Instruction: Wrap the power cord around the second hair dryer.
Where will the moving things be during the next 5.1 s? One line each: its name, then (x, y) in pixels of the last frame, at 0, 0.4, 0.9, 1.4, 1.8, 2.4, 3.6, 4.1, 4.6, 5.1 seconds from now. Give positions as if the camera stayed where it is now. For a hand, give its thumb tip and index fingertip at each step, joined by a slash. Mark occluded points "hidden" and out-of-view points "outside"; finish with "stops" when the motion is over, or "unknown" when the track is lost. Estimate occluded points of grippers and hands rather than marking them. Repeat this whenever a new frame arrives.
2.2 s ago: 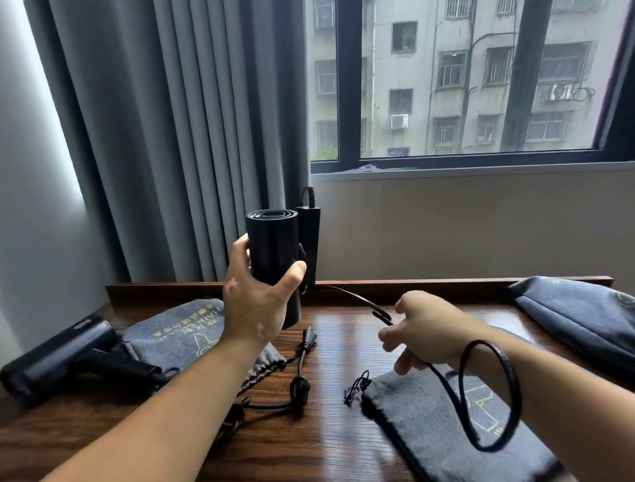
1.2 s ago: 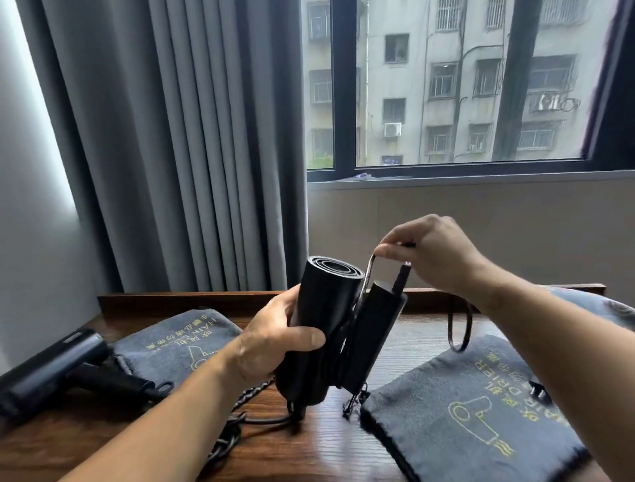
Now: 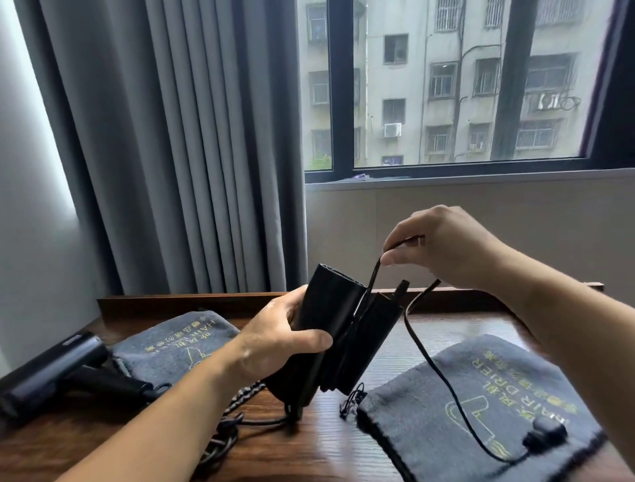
black folding hair dryer with cord: (335, 336) (309, 271) (288, 261) (343, 340) (330, 314) (291, 275) (358, 354) (373, 317) (492, 346) (477, 373)
gray drawstring storage bag: (476, 412) (476, 412) (476, 412) (476, 412) (476, 412) (476, 412) (476, 412) (476, 412) (482, 447) (407, 369)
left hand: (332, 340)/(339, 304) (307, 265)/(315, 258) (303, 272)/(271, 241) (341, 344)/(347, 306) (331, 311)/(348, 304) (308, 274)/(278, 259) (361, 336)/(383, 321) (367, 303)/(372, 298) (410, 472)/(419, 426) (397, 409)/(372, 401)
right hand: (378, 259)/(383, 256) (346, 292)/(336, 300) (343, 329)/(354, 343) (375, 299)/(392, 285) (369, 283)/(375, 301) (351, 357)/(331, 339) (399, 284)/(391, 282) (386, 345)/(385, 282) (493, 343)/(487, 323) (496, 377)/(473, 343)

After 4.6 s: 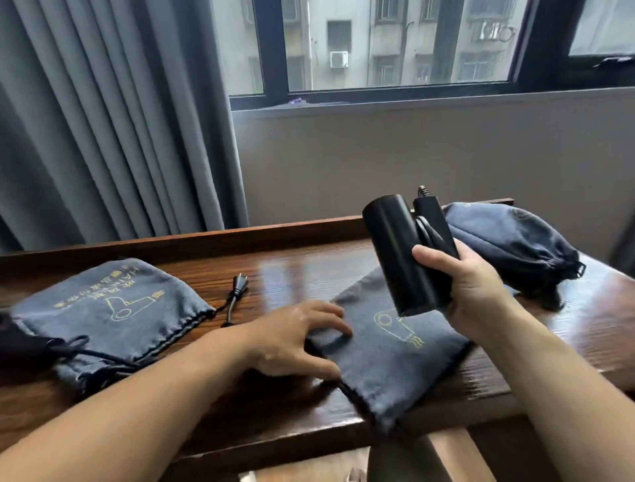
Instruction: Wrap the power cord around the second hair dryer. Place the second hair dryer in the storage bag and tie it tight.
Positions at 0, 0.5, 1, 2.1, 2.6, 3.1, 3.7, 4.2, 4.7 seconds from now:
black folding hair dryer with cord: (412, 253) (397, 279) (421, 323) (414, 326) (379, 330) (352, 316) hidden hidden hidden
gray drawstring storage bag: (392, 338) (325, 281) (334, 268) (341, 270) (312, 272) (298, 266) (296, 266) (323, 263) (327, 263)
left hand: (339, 372)/(350, 335) (329, 323)/(306, 320) (353, 314)/(350, 316) (352, 323)/(386, 252) (377, 360)/(372, 262) (358, 340)/(354, 272) (327, 314)/(306, 290) (297, 306)/(294, 283) (309, 294)/(313, 296)
right hand: (410, 248)/(410, 235) (411, 279)/(395, 253) (434, 320)/(412, 287) (389, 304)/(401, 301) (355, 304)/(392, 257) (339, 283)/(341, 283) (365, 309)/(375, 314) (363, 318)/(393, 299) (356, 321)/(349, 318)

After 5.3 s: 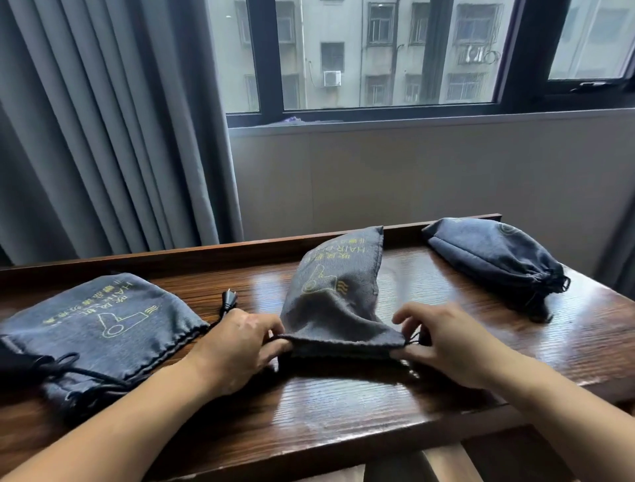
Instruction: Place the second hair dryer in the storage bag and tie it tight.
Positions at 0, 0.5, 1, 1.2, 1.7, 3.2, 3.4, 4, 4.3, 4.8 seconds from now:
gray drawstring storage bag: (337, 296) (336, 301) (343, 297) (345, 296) (339, 294) (340, 289) (339, 290) (339, 281) (340, 286) (341, 288)
left hand: (292, 342)/(285, 338) (239, 345)/(234, 351) (281, 327)/(285, 324) (284, 328)/(292, 326) (227, 340)/(229, 339) (271, 309)/(246, 342) (268, 338)/(253, 344) (334, 309)/(344, 299) (346, 336)/(360, 323) (342, 324)/(352, 320)
right hand: (390, 359)/(392, 333) (424, 335)/(423, 341) (406, 341)/(407, 350) (411, 323)/(409, 340) (425, 333)/(425, 333) (386, 319)/(399, 339) (391, 329)/(414, 342) (324, 334)/(351, 325) (328, 331)/(361, 334) (345, 327)/(344, 329)

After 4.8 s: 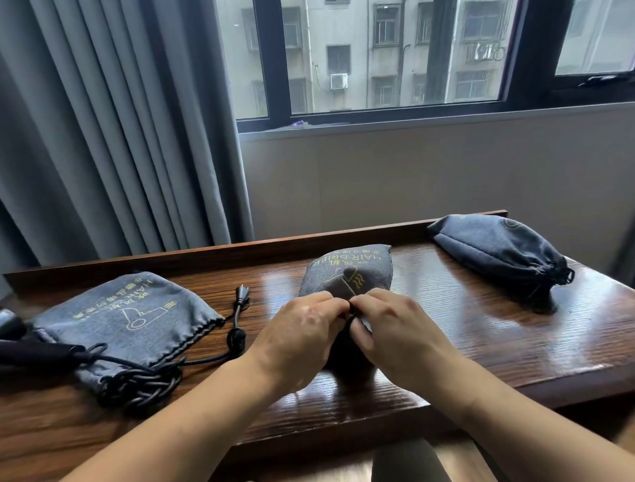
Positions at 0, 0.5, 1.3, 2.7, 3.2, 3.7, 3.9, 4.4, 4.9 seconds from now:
gray drawstring storage bag: (347, 280) (344, 288) (336, 290) (340, 291) (339, 306) (342, 316) (343, 313) (378, 294) (442, 242)
left hand: (348, 313)/(358, 310) (335, 313)/(312, 338) (294, 290)/(258, 321) (341, 335)/(357, 324) (339, 342)/(343, 350) (307, 342)/(293, 368) (309, 350)/(301, 373) (369, 303)/(358, 272) (452, 259)/(432, 235)
right hand: (351, 316)/(351, 319) (370, 316)/(374, 329) (387, 289)/(425, 315) (325, 331)/(368, 335) (349, 351)/(360, 359) (386, 370)/(398, 380) (388, 369)/(401, 376) (382, 339)/(381, 283) (470, 274)/(465, 245)

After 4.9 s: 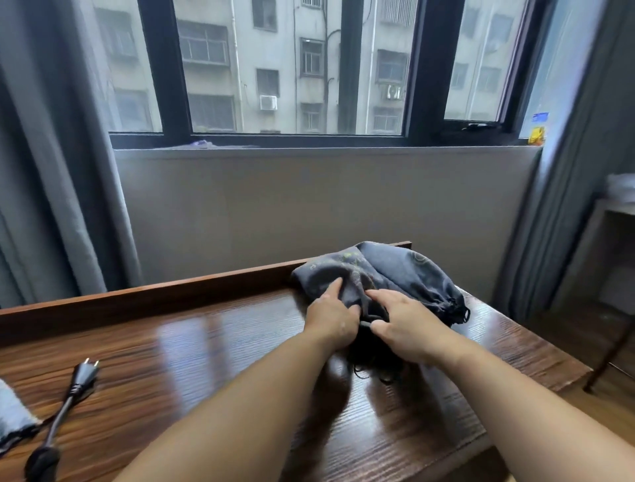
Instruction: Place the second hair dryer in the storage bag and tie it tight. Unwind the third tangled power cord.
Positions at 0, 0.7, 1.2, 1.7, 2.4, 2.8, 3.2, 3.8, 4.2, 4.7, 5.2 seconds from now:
gray drawstring storage bag: (342, 290) (284, 297) stops
black hair dryer with tangled cord: (55, 432) (55, 432) outside outside outside outside outside outside outside outside outside
gray drawstring storage bag: (12, 415) (12, 415) (12, 415) outside outside stops
left hand: (356, 304)/(337, 276) (60, 412)/(50, 415) outside (49, 421)/(85, 410) (143, 332)/(144, 309) (172, 358)/(185, 332) (134, 335)/(142, 319) (147, 339)/(148, 322) (153, 349)/(166, 333) (148, 342)/(158, 332) (130, 333)/(140, 320)
right hand: (373, 322)/(369, 288) (138, 430)/(120, 410) (104, 432)/(52, 456) (197, 379)/(186, 385) (186, 328)/(185, 328) (163, 354)/(170, 329) (191, 332)/(180, 316) (138, 354)/(159, 335) (147, 360)/(144, 349) (139, 356)/(175, 339) (145, 348)/(173, 324)

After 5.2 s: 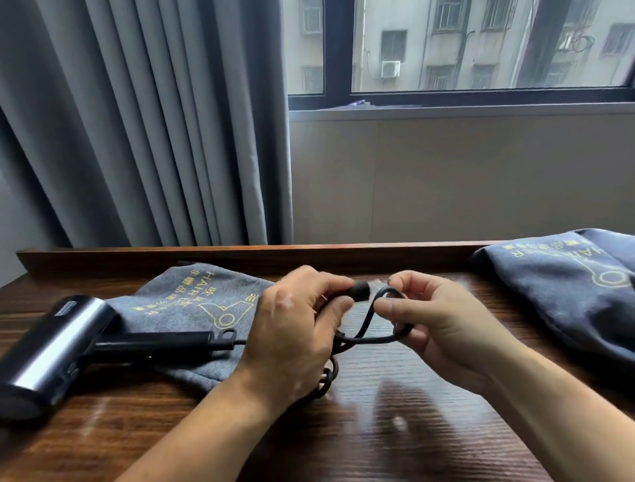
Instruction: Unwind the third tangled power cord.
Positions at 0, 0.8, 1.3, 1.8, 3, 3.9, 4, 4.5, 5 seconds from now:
black hair dryer with tangled cord: (87, 348) (94, 347) (98, 355) (99, 354) (95, 357) (102, 361) (103, 360) (113, 363) (124, 366)
left hand: (346, 293)/(353, 281) (408, 360)/(389, 333) (362, 352)/(358, 322) (346, 332)/(346, 307) (301, 268)/(311, 286) (318, 280)/(331, 272) (289, 268)/(302, 256) (365, 317)/(359, 302) (345, 296)/(348, 308)
right hand: (374, 314)/(394, 294) (362, 316)/(350, 304) (393, 275)/(372, 268) (394, 312)/(394, 306) (365, 297)/(360, 312) (349, 331)/(374, 321) (354, 326)/(380, 319) (359, 327)/(373, 316) (368, 329)/(383, 319)

